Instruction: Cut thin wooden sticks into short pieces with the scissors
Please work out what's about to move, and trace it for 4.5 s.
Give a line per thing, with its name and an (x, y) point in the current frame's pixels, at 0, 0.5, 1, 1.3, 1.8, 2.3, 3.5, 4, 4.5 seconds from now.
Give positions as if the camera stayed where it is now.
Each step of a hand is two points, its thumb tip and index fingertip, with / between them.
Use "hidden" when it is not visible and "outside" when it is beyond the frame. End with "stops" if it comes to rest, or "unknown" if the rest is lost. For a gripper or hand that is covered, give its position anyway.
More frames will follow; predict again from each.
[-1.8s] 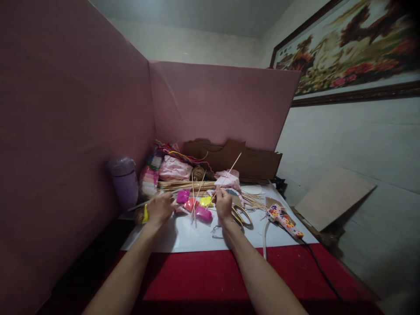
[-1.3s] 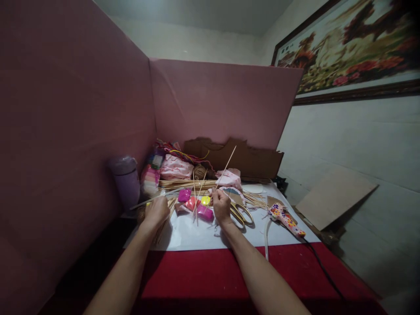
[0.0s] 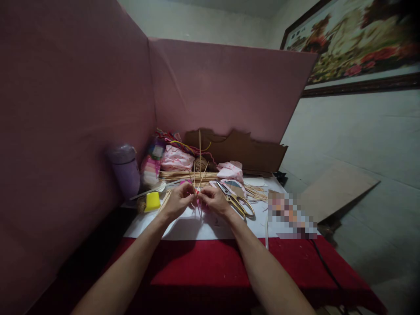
thin wooden sticks (small bunch): (200, 164) (204, 165) (204, 164) (205, 161) (208, 171) (206, 177) (215, 163) (217, 180) (190, 176)
left hand: (201, 194)/(195, 194) (202, 196)/(201, 196) (187, 183)/(183, 189) (168, 202)/(165, 205) (168, 201)/(165, 204) (167, 202)/(165, 201) (177, 194)/(168, 199) stops
right hand: (197, 194)/(200, 202) (198, 199)/(200, 205) (199, 199)/(202, 204) (202, 190)/(207, 197) (210, 189)/(210, 195) (205, 191)/(204, 195) (228, 199)/(223, 198) (228, 188)/(224, 187) (207, 181)/(205, 182)

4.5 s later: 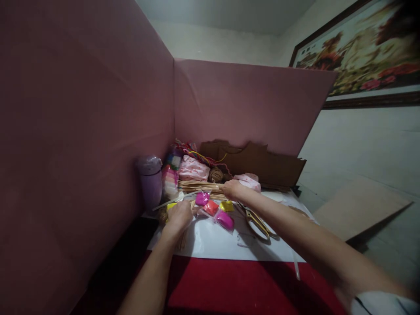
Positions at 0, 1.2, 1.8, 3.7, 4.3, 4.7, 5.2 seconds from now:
gold-handled scissors: (253, 220) (253, 220) (253, 220) (257, 215) (252, 191) (254, 191) (255, 194)
right hand: (226, 193)/(223, 193) (215, 211)/(214, 216) (214, 213)/(214, 219) (261, 222)/(265, 220) (263, 197)/(258, 193) (261, 195)/(262, 191) (260, 194)/(258, 192)

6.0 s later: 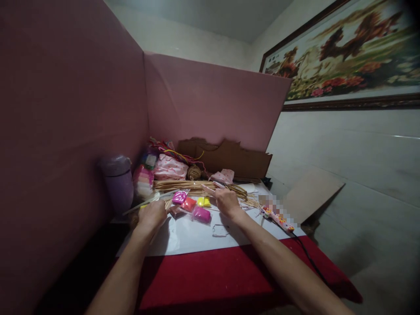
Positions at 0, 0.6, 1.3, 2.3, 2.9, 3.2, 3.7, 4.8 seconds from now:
cardboard semicircle covered in pink fabric: (213, 191) (226, 181) (201, 191) (198, 195) (201, 193) (204, 196) (200, 198) (194, 195)
cardboard semicircle covered in pink fabric: (220, 186) (230, 175) (231, 200) (231, 200) (231, 200) (231, 200) (231, 200) hidden
left hand: (169, 207)/(164, 211) (207, 217)/(207, 218) (195, 186)/(197, 189) (200, 195)/(197, 196) (200, 192)/(199, 197) (205, 195)/(201, 200) (198, 193)/(194, 192) (194, 189)/(188, 190)
right hand: (220, 197)/(217, 196) (228, 186)/(227, 180) (207, 203)/(202, 195) (212, 190)/(212, 201) (208, 194)/(208, 204) (202, 204)/(202, 207) (201, 204)/(197, 211) (230, 188)/(230, 192)

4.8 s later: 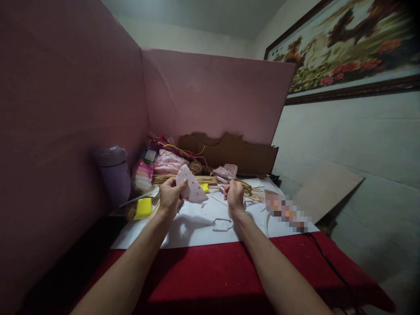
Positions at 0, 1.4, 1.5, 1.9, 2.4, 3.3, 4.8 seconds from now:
right hand: (231, 179)/(230, 184) (222, 186)/(226, 189) (222, 187)/(226, 190) (221, 187)/(223, 189) (216, 184)/(219, 188) (209, 186)/(211, 188) (215, 186)/(215, 195)

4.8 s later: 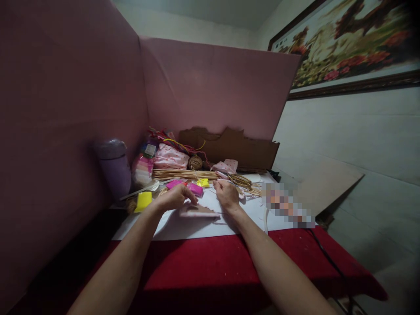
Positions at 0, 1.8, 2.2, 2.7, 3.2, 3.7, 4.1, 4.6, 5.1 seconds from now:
cardboard semicircle covered in pink fabric: hidden (195, 216) (195, 216) (195, 216) (195, 216) (202, 212) (201, 197) (195, 176) (191, 180)
single thin wooden stick: hidden hidden hidden (184, 188) (208, 182) (209, 193) (213, 183) (224, 169) (224, 172)
right hand: (215, 181)/(214, 189) (201, 194)/(202, 201) (203, 191)/(203, 198) (200, 188)/(196, 199) (201, 192)/(206, 200) (203, 199)/(210, 203) (206, 189)/(214, 193) (212, 173)/(218, 180) (213, 174)/(216, 182)

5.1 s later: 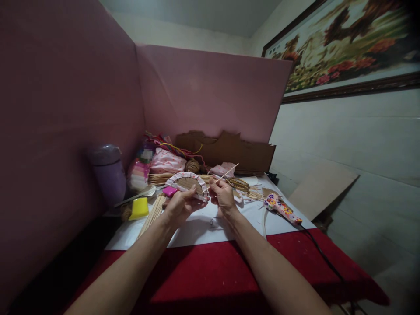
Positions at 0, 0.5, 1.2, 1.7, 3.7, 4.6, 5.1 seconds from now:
cardboard semicircle covered in pink fabric: (188, 186) (185, 184) (185, 184) (183, 184) (168, 180) (193, 202) (193, 207)
left hand: (198, 187)/(202, 189) (195, 188)/(199, 190) (204, 197)/(201, 191) (201, 198)/(199, 192) (184, 190)/(179, 188) unknown
right hand: (209, 178)/(213, 186) (206, 182)/(210, 190) (205, 182)/(208, 191) (204, 183)/(208, 194) (196, 175)/(190, 188) (201, 193)/(203, 198) (200, 196)/(200, 200)

